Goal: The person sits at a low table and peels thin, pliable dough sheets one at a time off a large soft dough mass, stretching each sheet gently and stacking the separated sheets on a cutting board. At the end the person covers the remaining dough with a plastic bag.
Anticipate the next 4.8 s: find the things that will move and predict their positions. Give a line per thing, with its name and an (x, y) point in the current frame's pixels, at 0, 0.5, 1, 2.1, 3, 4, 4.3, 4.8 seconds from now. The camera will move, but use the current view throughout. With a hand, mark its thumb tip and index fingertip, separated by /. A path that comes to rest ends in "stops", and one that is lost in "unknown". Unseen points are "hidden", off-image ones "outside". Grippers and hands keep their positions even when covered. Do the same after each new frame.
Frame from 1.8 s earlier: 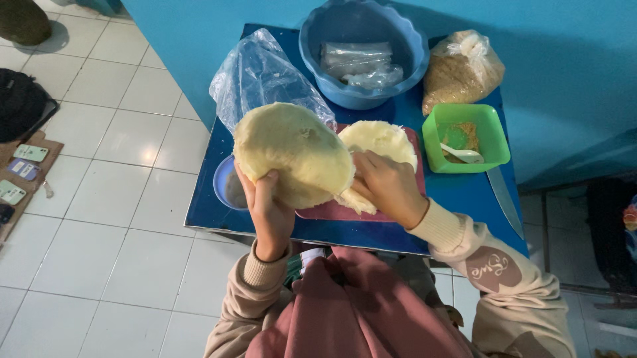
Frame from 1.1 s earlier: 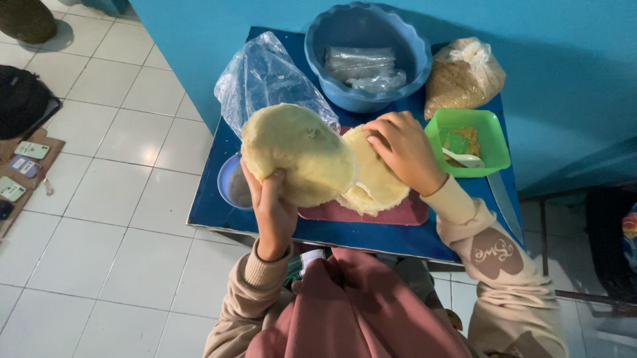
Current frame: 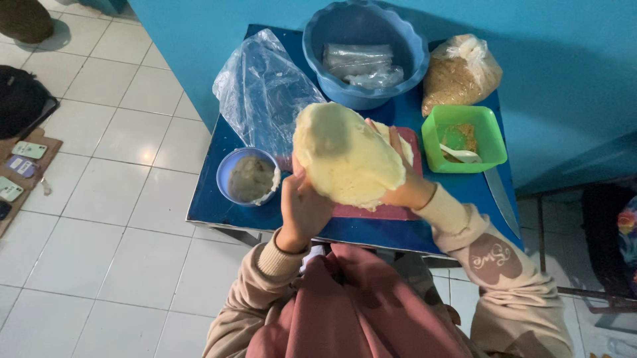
thick stack of round dough sheets: (344, 154) (335, 148) (341, 146) (342, 159) (291, 153) (294, 152) (298, 150) (337, 155)
thin pale dough sheet: hidden hidden (352, 142) (361, 129) (409, 97) (373, 151) stops
left hand: (301, 170)/(325, 135) (329, 174)/(314, 134) (349, 187)/(332, 147) (332, 163)/(319, 146) (275, 165)/(265, 147) (263, 158)/(255, 137) (279, 167)/(270, 145) (301, 164)/(302, 134)
right hand: (352, 186)/(348, 143) (347, 203)/(352, 174) (353, 175)/(353, 163) (372, 117)/(378, 116) (418, 98)/(420, 97) (353, 165)/(347, 129) (351, 178)/(356, 125) (381, 155)/(379, 138)

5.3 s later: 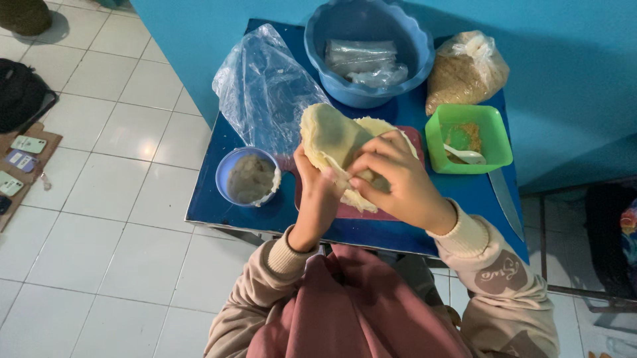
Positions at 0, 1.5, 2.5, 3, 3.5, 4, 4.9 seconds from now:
thick stack of round dough sheets: (331, 142) (296, 149) (297, 148) (305, 145) (307, 147) (321, 147) (333, 155)
thin pale dough sheet: (343, 149) (376, 151) (376, 161) (378, 161) (377, 161) (381, 134) (381, 134)
left hand: (330, 168)/(317, 135) (286, 163)/(257, 135) (289, 166)/(286, 150) (295, 163)/(267, 133) (298, 164)/(268, 134) (296, 177)/(285, 131) (338, 171)/(314, 132)
right hand: (353, 184)/(356, 174) (361, 173)/(364, 156) (391, 131)/(393, 127) (399, 127)/(397, 123) (395, 128)/(392, 122) (398, 130)/(391, 117) (382, 153)/(384, 149)

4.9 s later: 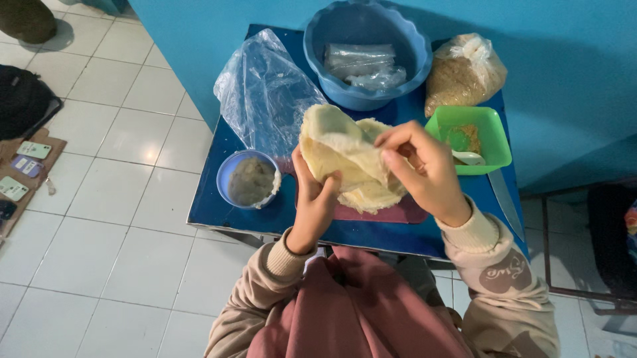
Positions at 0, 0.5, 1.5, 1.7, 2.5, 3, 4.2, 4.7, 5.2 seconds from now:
thick stack of round dough sheets: (333, 157) (331, 147) (332, 150) (335, 157) (326, 156) (296, 163) (287, 158) (289, 158) (319, 149)
thin pale dough sheet: (353, 146) (346, 145) (348, 151) (365, 146) (368, 132) (434, 100) (375, 157) (371, 162) (372, 169)
left hand: (339, 173)/(314, 135) (348, 174)/(320, 141) (341, 188)/(320, 143) (332, 186)/(311, 144) (334, 171)/(300, 145) (278, 177)/(267, 142) (282, 175)/(278, 171) (283, 175)/(270, 158) (316, 188)/(297, 132)
right hand: (382, 155)/(384, 151) (357, 183)/(362, 169) (361, 170)/(360, 165) (389, 139)/(387, 140) (378, 108)/(391, 111) (445, 73)/(440, 81) (346, 167)/(354, 166) (353, 165)/(348, 143) (378, 159)/(377, 138)

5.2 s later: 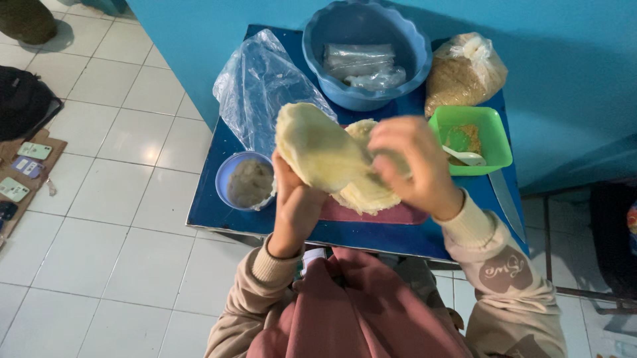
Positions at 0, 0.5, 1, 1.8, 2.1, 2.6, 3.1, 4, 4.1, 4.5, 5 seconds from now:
thick stack of round dough sheets: (318, 149) (325, 149) (330, 158) (290, 159) (292, 160) (301, 157) (333, 149) (336, 162) (329, 154) (301, 156) (291, 156)
thin pale dough sheet: hidden (341, 154) (352, 140) (452, 82) (376, 156) (378, 151) (380, 184) (380, 184) (380, 184) (380, 184) hidden
thin pale dough sheet: hidden hidden hidden hidden hidden hidden hidden (363, 121) (381, 124) (413, 124) (374, 159)
left hand: (316, 188)/(297, 132) (345, 182)/(308, 138) (340, 173)/(316, 145) (275, 174)/(265, 153) (268, 171)/(256, 143) (282, 173)/(274, 147) (325, 176)/(319, 147) (331, 171)/(318, 150) (318, 171)/(303, 148) (277, 170)/(267, 147) (279, 171)/(272, 157)
right hand: (378, 159)/(377, 138) (370, 162)/(368, 157) (357, 157)/(361, 141) (454, 80)/(453, 70) (357, 185)/(356, 169) (369, 181)/(364, 160) (346, 196)/(342, 174) (377, 129)/(389, 123) (400, 112)/(411, 108) (430, 101)/(428, 92) (378, 160)/(388, 138)

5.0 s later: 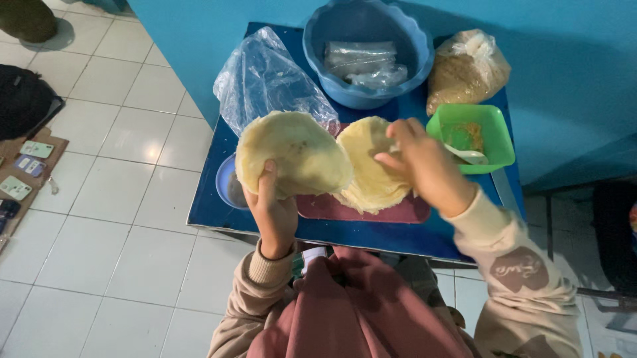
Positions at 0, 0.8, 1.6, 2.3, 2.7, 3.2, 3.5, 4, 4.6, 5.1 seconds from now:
thick stack of round dough sheets: (292, 155) (292, 156) (295, 159) (291, 160) (292, 162) (334, 159) (338, 151) (342, 153) (345, 167) (350, 160)
thin pale dough sheet: (374, 159) (378, 157) (379, 157) (376, 161) (383, 181) stops
thin pale dough sheet: hidden hidden hidden hidden hidden hidden hidden (352, 154) (364, 152) (372, 144)
left hand: (280, 170)/(273, 155) (269, 167)/(262, 146) (271, 167)/(267, 148) (277, 171)/(271, 156) (270, 168)/(265, 149) (295, 172)/(307, 144) (318, 173)/(319, 136) (343, 175)/(337, 149) (328, 175)/(329, 143) (347, 177)/(345, 158)
right hand: (379, 159)/(389, 136) (354, 171)/(356, 149) (396, 116)/(403, 112) (395, 138)/(397, 128) (377, 187)/(345, 150) (388, 138)/(378, 128) (355, 196)/(360, 179) (363, 174)/(366, 164) (386, 158)/(390, 155) (379, 146)/(368, 137)

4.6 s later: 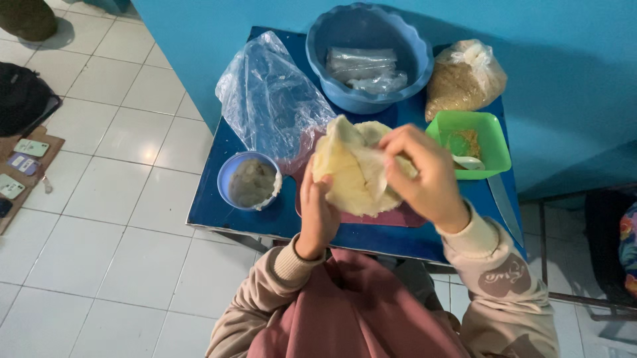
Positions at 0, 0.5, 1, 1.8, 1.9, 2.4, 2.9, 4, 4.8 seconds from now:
thick stack of round dough sheets: (343, 171) (349, 164) (323, 161) (288, 164) (289, 164) (295, 167) (289, 166) (294, 167) (318, 159)
thin pale dough sheet: (363, 156) (371, 149) (389, 126) (433, 112) (407, 120) (377, 162) stops
left hand: (327, 179)/(328, 147) (346, 181)/(344, 162) (293, 181)/(292, 155) (249, 182)/(253, 147) (251, 181)/(256, 148) (259, 181)/(268, 151) (250, 180)/(259, 150) (255, 179)/(265, 153) (291, 167)/(299, 143)
right hand: (385, 162)/(389, 159) (377, 151)/(367, 142) (414, 99)/(419, 105) (452, 93)/(447, 94) (417, 111)/(417, 107) (398, 135)/(395, 125) (361, 177)/(366, 171) (405, 150)/(412, 147) (395, 190)/(388, 175)

